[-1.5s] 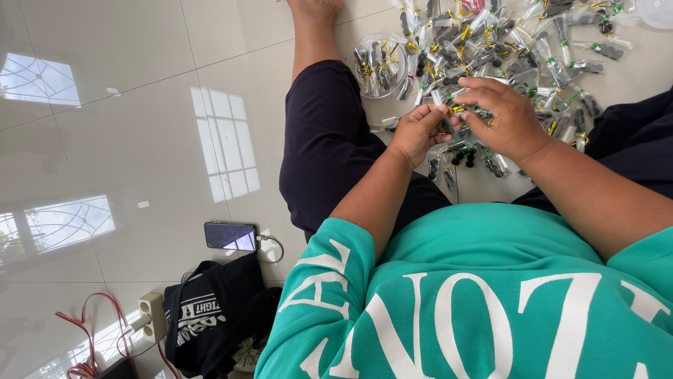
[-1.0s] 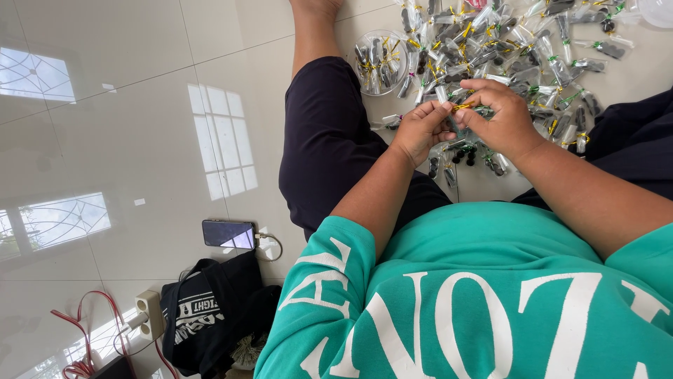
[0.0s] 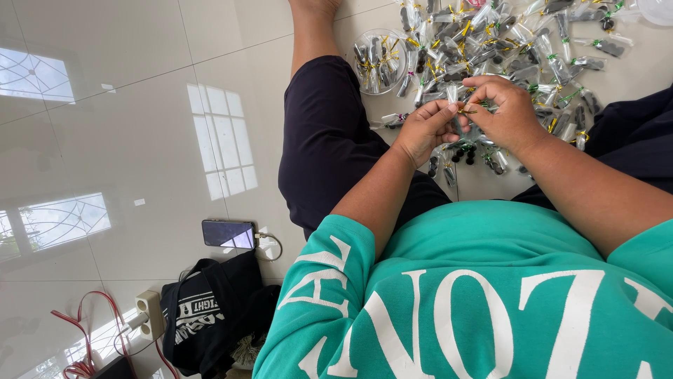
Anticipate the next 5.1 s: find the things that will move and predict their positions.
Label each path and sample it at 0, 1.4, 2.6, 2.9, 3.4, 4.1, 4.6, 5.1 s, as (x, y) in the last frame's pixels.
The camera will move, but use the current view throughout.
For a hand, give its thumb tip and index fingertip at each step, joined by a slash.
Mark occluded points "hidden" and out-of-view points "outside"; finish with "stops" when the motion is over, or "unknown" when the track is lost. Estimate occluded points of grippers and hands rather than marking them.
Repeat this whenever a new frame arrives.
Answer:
left hand: (456, 107)/(461, 106) (452, 103)/(449, 109) (456, 109)/(450, 116) (456, 107)/(450, 114) (459, 110)/(458, 114) (456, 108)/(457, 113) (456, 111)/(456, 117) (457, 116)/(456, 121)
right hand: (470, 107)/(472, 107) (454, 121)/(458, 106) (457, 114)/(458, 114) (458, 117)/(457, 114) (465, 109)/(469, 111) (462, 114)/(463, 113) (462, 116)/(464, 111) (472, 108)/(462, 102)

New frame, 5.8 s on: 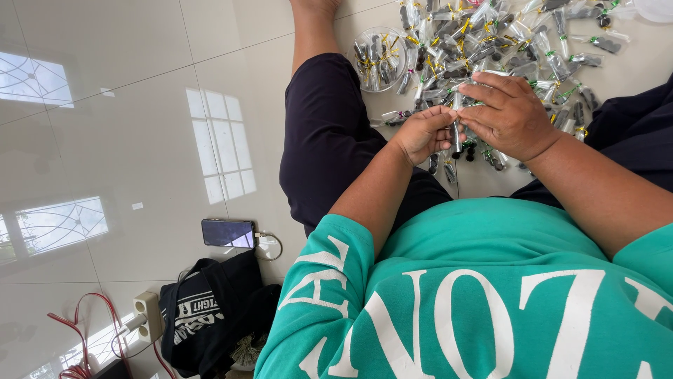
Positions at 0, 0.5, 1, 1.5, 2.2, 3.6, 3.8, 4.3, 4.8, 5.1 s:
small clear plastic packet with dark contents: (456, 120) (460, 109) (459, 95) (463, 108) (472, 116) (460, 108) (462, 107) (462, 117) (450, 116) (446, 112)
gold twist tie: (461, 116) (471, 102) (484, 88) (474, 103) (479, 97) (467, 106) (469, 106) (466, 110) (451, 113) (447, 111)
left hand: (456, 113)/(457, 118) (459, 112)/(458, 115) (439, 93)/(445, 127) (439, 95)/(460, 97) (463, 120)/(466, 112) (459, 118)/(461, 115) (460, 119)/(463, 117) (469, 119)/(468, 123) (446, 98)/(450, 113) (441, 96)/(449, 108)
right hand: (462, 117)/(460, 110) (470, 107)/(473, 106) (478, 96)/(484, 104) (474, 108)/(479, 106) (479, 102)/(484, 108) (470, 109)/(472, 110) (470, 110)/(473, 110) (463, 120)/(470, 112) (458, 114)/(462, 112) (454, 117)/(457, 116)

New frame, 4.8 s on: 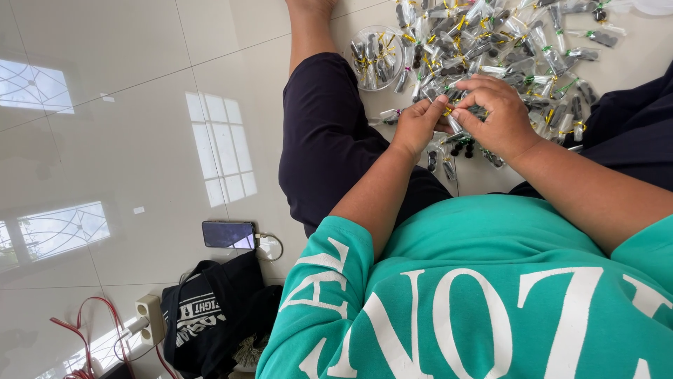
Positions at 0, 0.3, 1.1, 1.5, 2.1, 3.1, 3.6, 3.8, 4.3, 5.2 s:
small clear plastic packet with dark contents: (448, 113) (445, 109) (445, 103) (436, 107) (446, 88) (424, 89) (438, 98) (441, 100) (438, 99) (446, 80)
gold twist tie: (449, 109) (446, 108) hidden hidden hidden hidden hidden hidden hidden (456, 76)
left hand: (444, 95)/(449, 110) (439, 93)/(448, 105) (440, 93)/(442, 114) (430, 94)/(435, 114) (455, 86)/(459, 98) (430, 94)/(430, 82) (447, 112)/(443, 88) (443, 101)/(439, 88) (439, 102)/(437, 88) (454, 88)/(449, 85)
right hand: (456, 111)/(460, 108) (452, 114)/(455, 113) (451, 115)/(447, 97) (443, 131)/(437, 101) (459, 104)/(467, 90) (466, 104)/(466, 90) (462, 106)/(457, 89) (465, 103)/(462, 85) (465, 95)/(470, 82) (467, 72)/(470, 75)

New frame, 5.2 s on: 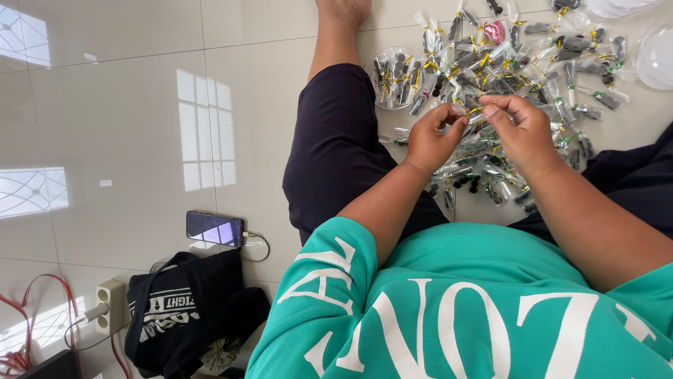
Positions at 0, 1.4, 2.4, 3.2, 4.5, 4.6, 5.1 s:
small clear plastic packet with dark contents: (461, 112) (471, 166) (457, 150) (463, 129) (468, 136) (471, 134) (464, 122)
gold twist tie: (474, 111) (479, 162) (478, 139) (479, 133) (475, 140) (475, 141) (470, 134)
left hand: (467, 121)/(463, 118) (474, 168)/(467, 172) (466, 139)/(462, 144) (430, 109)/(452, 95) (464, 135)/(471, 140) (465, 142)/(476, 133) (461, 140)/(471, 127)
right hand: (486, 109)/(488, 112) (484, 160)/(480, 159) (473, 138)/(474, 135) (478, 136)/(482, 137) (478, 138)/(482, 143) (480, 137)/(481, 141) (478, 144)/(479, 130)

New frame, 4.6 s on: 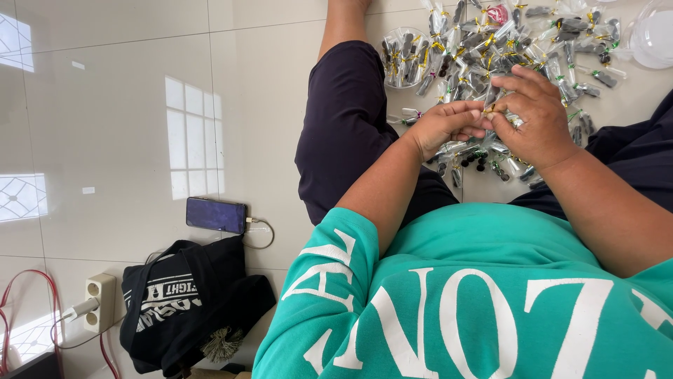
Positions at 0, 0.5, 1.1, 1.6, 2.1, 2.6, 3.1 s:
small clear plastic packet with dark contents: (489, 102) (480, 92) (400, 67) (403, 57) stops
left hand: (478, 116)/(488, 109) (473, 115)/(483, 103) (404, 70)/(401, 66) (430, 86)/(438, 93) (485, 114)/(481, 89) (486, 124)/(495, 109) (526, 210)/(514, 135)
right hand: (495, 108)/(497, 111) (493, 117)/(494, 101) (501, 122)/(500, 103) (522, 114)/(520, 103) (503, 125)/(503, 90) (498, 127)/(461, 139) (520, 134)/(513, 185)

